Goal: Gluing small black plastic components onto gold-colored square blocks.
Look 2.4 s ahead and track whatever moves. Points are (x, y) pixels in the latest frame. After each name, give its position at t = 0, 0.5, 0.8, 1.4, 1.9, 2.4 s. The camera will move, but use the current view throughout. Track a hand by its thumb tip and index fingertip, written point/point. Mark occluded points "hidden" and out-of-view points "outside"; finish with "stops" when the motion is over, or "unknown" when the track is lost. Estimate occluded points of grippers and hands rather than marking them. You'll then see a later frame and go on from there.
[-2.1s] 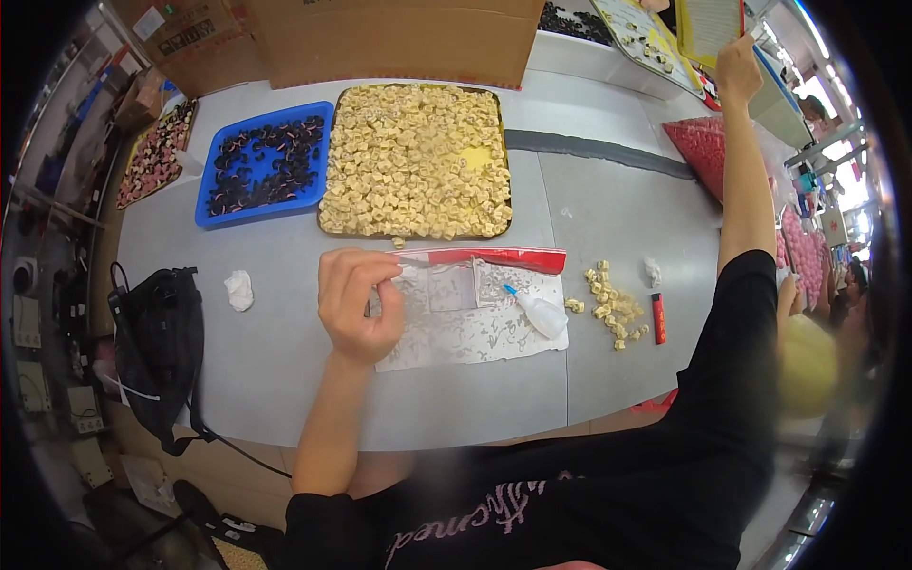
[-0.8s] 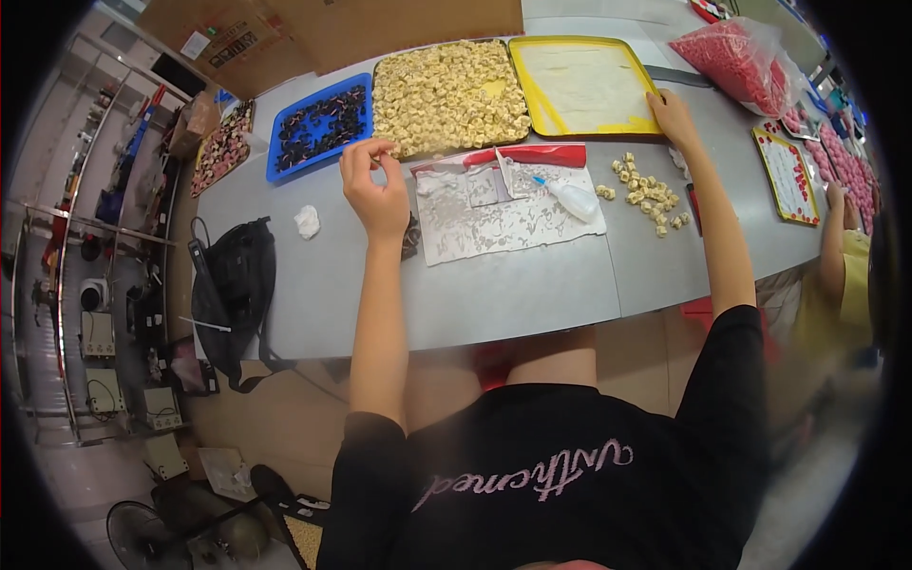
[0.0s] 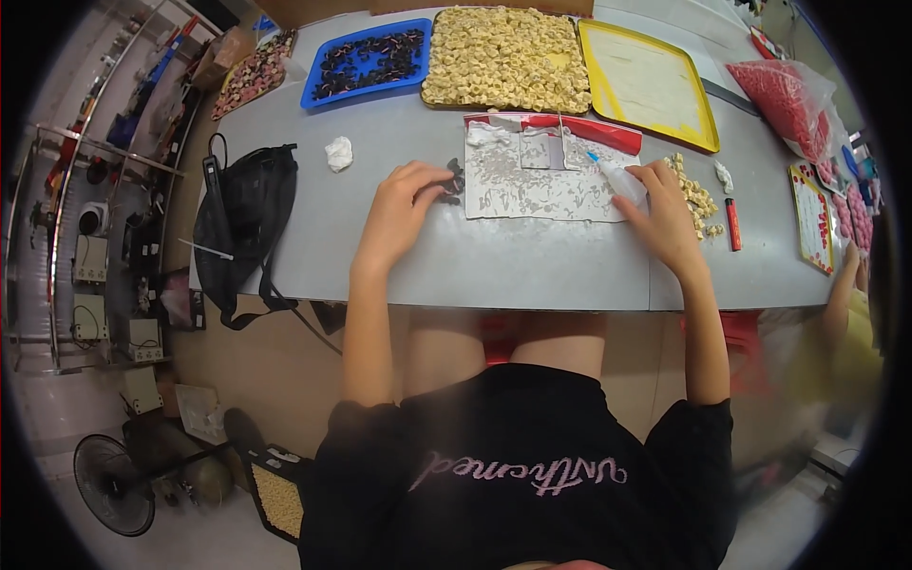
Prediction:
glue bottle with blue nozzle: (621, 180) (623, 177) (657, 140) (620, 123) (592, 143) (586, 148)
black curved plastic piece: hidden hidden (421, 171) (547, 188) (543, 195) (544, 199)
left hand: (439, 192)/(447, 179) (441, 193)/(439, 188) (431, 179)/(429, 176) (555, 202)/(552, 182) (550, 209)/(538, 182) (549, 211)/(539, 183)
right hand: (624, 202)/(636, 176) (628, 196)/(638, 173) (660, 158)/(657, 149) (648, 117)/(627, 113) (630, 126)/(597, 143) (623, 133)/(595, 153)

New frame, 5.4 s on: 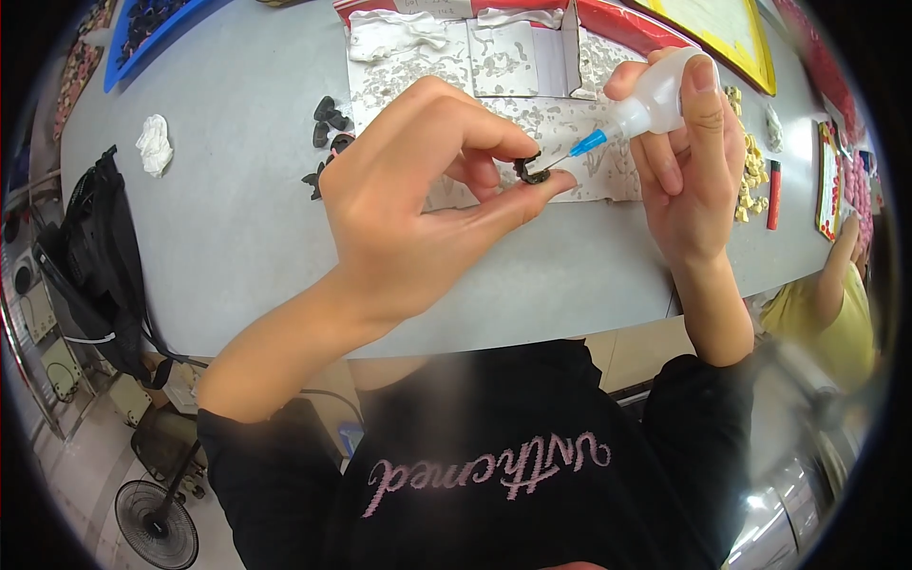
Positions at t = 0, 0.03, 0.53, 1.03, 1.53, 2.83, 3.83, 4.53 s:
glue bottle with blue nozzle: (657, 97) (656, 97) (654, 96) (655, 94) (673, 86) (656, 156) stops
black curved plastic piece: (527, 171) (527, 171) (534, 175) (532, 174) (526, 165) (521, 139) (567, 229) (578, 270)
small gold block: hidden hidden hidden hidden hidden hidden (586, 229) (597, 273)
left hand: (530, 180)/(517, 145) (532, 182)/(517, 146) (538, 185)/(521, 150) (533, 185)/(519, 148) (524, 179)/(514, 138) (540, 176)/(518, 125) (567, 252)/(569, 210) (572, 284)/(589, 252)
right hand: (714, 71)/(646, 67) (715, 71)/(646, 67) (715, 74)/(641, 66) (716, 72)/(645, 64) (732, 69)/(662, 59) (719, 145)/(723, 130) (593, 243)/(610, 231) (605, 277)/(553, 242)

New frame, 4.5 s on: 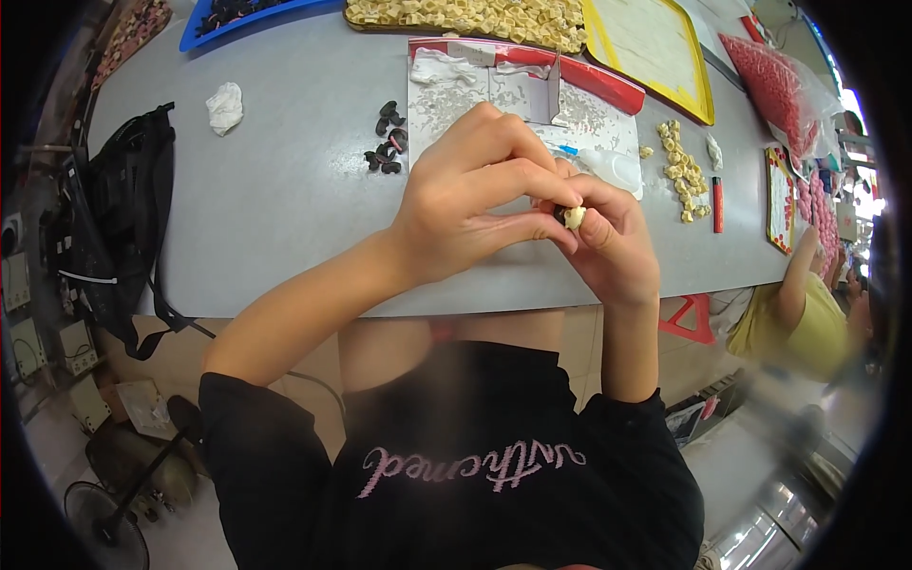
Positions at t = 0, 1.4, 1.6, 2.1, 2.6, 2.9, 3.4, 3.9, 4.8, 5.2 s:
black curved plastic piece: (561, 215) (563, 277) (562, 262) (547, 203) (545, 215) (549, 205) (549, 208) (553, 228) (555, 213) (563, 212)
small gold block: (574, 217) (570, 280) (572, 266) (561, 206) (554, 216) (560, 205) (558, 206) (562, 226) stops
left hand: (558, 233)/(569, 192) (538, 264)/(563, 255) (563, 300)/(564, 235) (545, 241)/(553, 187) (541, 228)/(566, 194) (545, 221)/(565, 197) (543, 220)/(559, 204) (548, 237)/(563, 207) (554, 229)/(552, 210) (548, 228)/(562, 210)
right hand: (580, 219)/(544, 200) (569, 297)/(551, 277) (572, 273)/(549, 259) (562, 252)/(540, 174) (546, 251)/(543, 189) (540, 238)/(546, 180) (539, 231)/(545, 182) (545, 260)/(544, 205) (561, 253)/(552, 204) (567, 250)/(557, 197)

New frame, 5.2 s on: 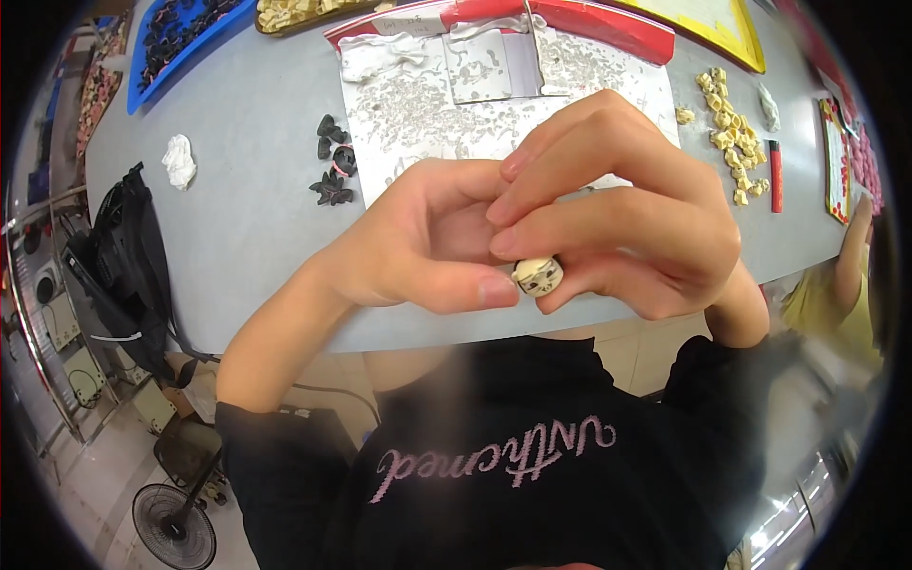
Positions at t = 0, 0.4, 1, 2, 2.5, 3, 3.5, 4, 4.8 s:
glue bottle with blue nozzle: (639, 149) (639, 149) (639, 149) (714, 166) (729, 155) (744, 142) (752, 136) (743, 2) (612, 34)
black curved plastic piece: (536, 268) (536, 270) (562, 245) (554, 231) stops
small gold block: (537, 278) (528, 279) (557, 257) (553, 241) stops
black curved plastic piece: hidden hidden hidden hidden hidden (281, 164) (291, 176) (515, 107) (479, 114)
left hand: (509, 299)/(549, 242) (500, 322)/(549, 234) (530, 270)/(579, 234) (328, 206)/(303, 156) (316, 175)/(309, 159) (286, 171)/(283, 155) (297, 181)/(292, 162) (510, 122)/(516, 96) (500, 136)/(437, 77)
right hand: (548, 312)/(531, 238) (543, 311)/(528, 251) (693, 104)/(679, 42) (689, 172)/(728, 152) (708, 150)/(739, 143) (731, 143)/(743, 132) (763, 160)/(736, 125) (790, 28)/outside (679, 12)/(594, 11)

